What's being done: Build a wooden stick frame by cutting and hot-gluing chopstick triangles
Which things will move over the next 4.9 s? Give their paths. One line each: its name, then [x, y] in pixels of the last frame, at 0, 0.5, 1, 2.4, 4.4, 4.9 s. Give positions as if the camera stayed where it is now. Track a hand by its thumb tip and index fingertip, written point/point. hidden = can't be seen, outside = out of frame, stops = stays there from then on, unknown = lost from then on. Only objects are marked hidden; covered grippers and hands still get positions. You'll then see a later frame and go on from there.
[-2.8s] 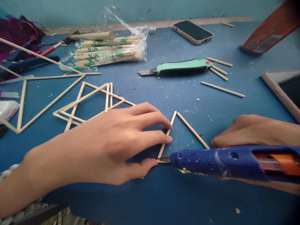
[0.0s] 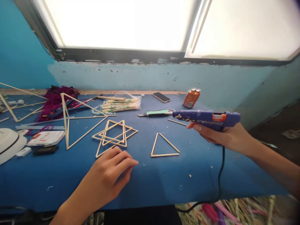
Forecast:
blue hot glue gun: [210, 119] [197, 142] [188, 142] stops
left hand: [129, 165]/[139, 165] [126, 169]/[137, 170] [144, 145]/[148, 147] [155, 148]/[154, 148] [164, 123]/[163, 127] [145, 107]/[150, 106]
right hand: [193, 127]/[190, 128] [197, 144]/[191, 139] [194, 147]/[189, 138] [160, 153]/[164, 158] unknown

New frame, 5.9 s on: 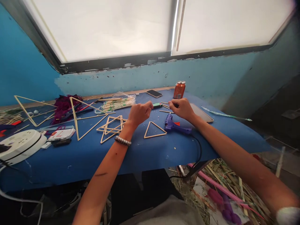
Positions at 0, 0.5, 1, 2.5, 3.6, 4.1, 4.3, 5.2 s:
left hand: [148, 107]/[151, 108] [145, 106]/[149, 106] [147, 106]/[150, 106] [145, 107]/[148, 108] [143, 106]/[144, 107] [140, 107]/[143, 106] [139, 106]/[142, 102] [140, 107]/[144, 107]
right hand: [169, 103]/[177, 109] [168, 102]/[176, 108] [167, 102]/[175, 107] [171, 94]/[179, 103] [169, 98]/[179, 105] [172, 98]/[180, 105] stops

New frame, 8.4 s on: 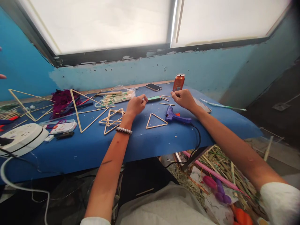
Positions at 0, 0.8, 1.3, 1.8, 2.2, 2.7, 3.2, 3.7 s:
right hand: [170, 92]/[180, 99] [170, 92]/[181, 98] [170, 92]/[180, 99] [171, 92]/[180, 98] [171, 93]/[180, 99] [167, 100]/[165, 108] [162, 104]/[159, 110] [161, 105]/[160, 111]

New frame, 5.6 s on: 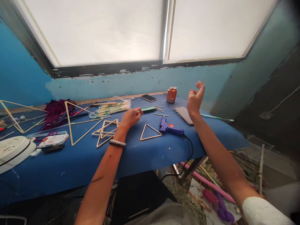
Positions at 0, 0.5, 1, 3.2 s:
blue hot glue gun: [167, 128] [167, 128] [168, 127] [182, 124]
left hand: [139, 114]/[142, 114] [139, 114]/[142, 115] [141, 112]/[144, 111] [150, 125]/[153, 126]

